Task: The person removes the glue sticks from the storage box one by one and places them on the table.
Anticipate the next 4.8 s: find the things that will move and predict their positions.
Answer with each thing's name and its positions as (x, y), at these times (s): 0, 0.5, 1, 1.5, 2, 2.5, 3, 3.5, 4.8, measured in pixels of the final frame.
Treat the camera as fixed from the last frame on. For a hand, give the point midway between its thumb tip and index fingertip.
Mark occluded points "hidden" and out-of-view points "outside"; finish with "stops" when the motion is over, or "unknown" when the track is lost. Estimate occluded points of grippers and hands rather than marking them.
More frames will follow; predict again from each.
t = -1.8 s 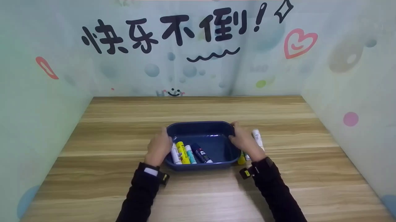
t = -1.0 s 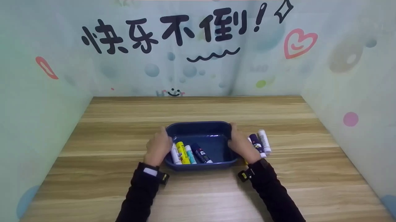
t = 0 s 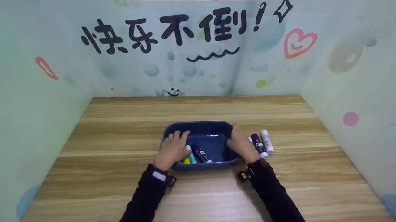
white glue stick: (177, 157) (179, 159) (180, 161) (185, 162) (188, 162) (191, 156) (180, 149) (169, 135) (133, 159)
left hand: (190, 137) (186, 139) (186, 136) (183, 144) (179, 156) (181, 155) (180, 142) (168, 122) (135, 149)

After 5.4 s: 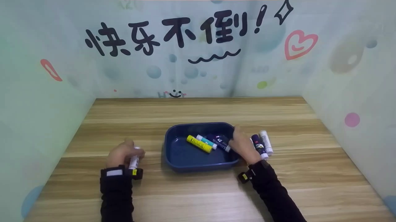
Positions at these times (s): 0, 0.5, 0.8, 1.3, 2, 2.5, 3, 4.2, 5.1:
yellow glue stick: (199, 144) (199, 144) (199, 144) (199, 144) (199, 144) (199, 144) (199, 144) (191, 155) (192, 159)
left hand: (139, 146) (141, 120) (163, 121) (183, 136) (187, 153) (188, 156) (194, 159) (195, 149) (191, 143)

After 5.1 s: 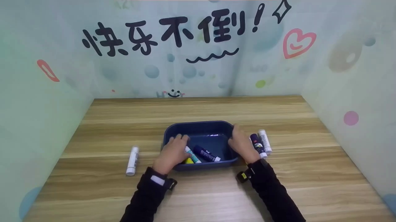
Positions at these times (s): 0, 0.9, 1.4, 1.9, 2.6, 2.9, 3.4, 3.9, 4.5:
yellow glue stick: (187, 160) (186, 157) (190, 156) (190, 141) (130, 139) (122, 148) (126, 153) (129, 156) (130, 155)
left hand: (189, 143) (181, 155) (188, 151) (190, 136) (133, 134) (128, 136) (132, 142) (133, 146) (134, 145)

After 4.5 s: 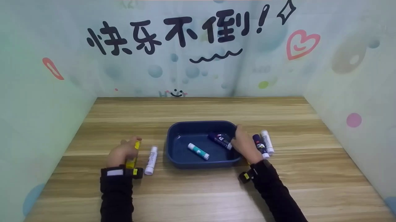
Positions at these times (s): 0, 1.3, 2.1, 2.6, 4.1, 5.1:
teal and white glue stick: (199, 152) (199, 152) (197, 157) (196, 160) (153, 128) (135, 147)
left hand: (137, 144) (196, 140) (203, 148) (196, 157) (152, 116) (132, 141)

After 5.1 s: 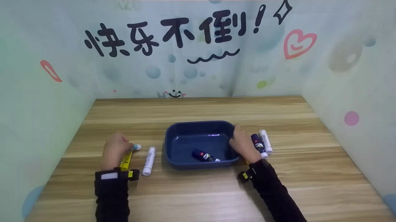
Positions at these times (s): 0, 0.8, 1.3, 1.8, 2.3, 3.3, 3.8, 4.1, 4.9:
teal and white glue stick: (133, 147) (137, 155) (139, 155) stops
dark navy glue stick: (205, 156) (205, 156) (205, 156) (205, 156) (205, 156) (205, 159) (204, 159) (204, 159) (190, 138)
left hand: (130, 142) (134, 152) (136, 151) (156, 128) (202, 143) (204, 155) (205, 154) (205, 154) (186, 129)

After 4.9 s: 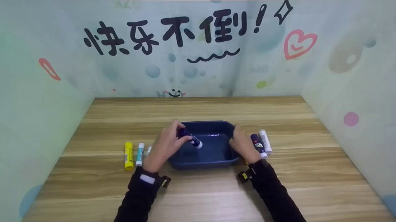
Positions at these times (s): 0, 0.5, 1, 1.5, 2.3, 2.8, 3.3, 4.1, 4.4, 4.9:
dark navy glue stick: (190, 138) (161, 127) (132, 139) (121, 145) (122, 150) (124, 150) (124, 148) (121, 150) stops
left hand: (186, 128) (156, 112) (134, 116) (124, 132) (125, 137) (127, 137) (128, 136) (150, 129) (161, 144) (165, 150)
right hand: (234, 130) (234, 130) (234, 130) (233, 129) (233, 129) (234, 129) (232, 127) (234, 138) (239, 143) (239, 144)

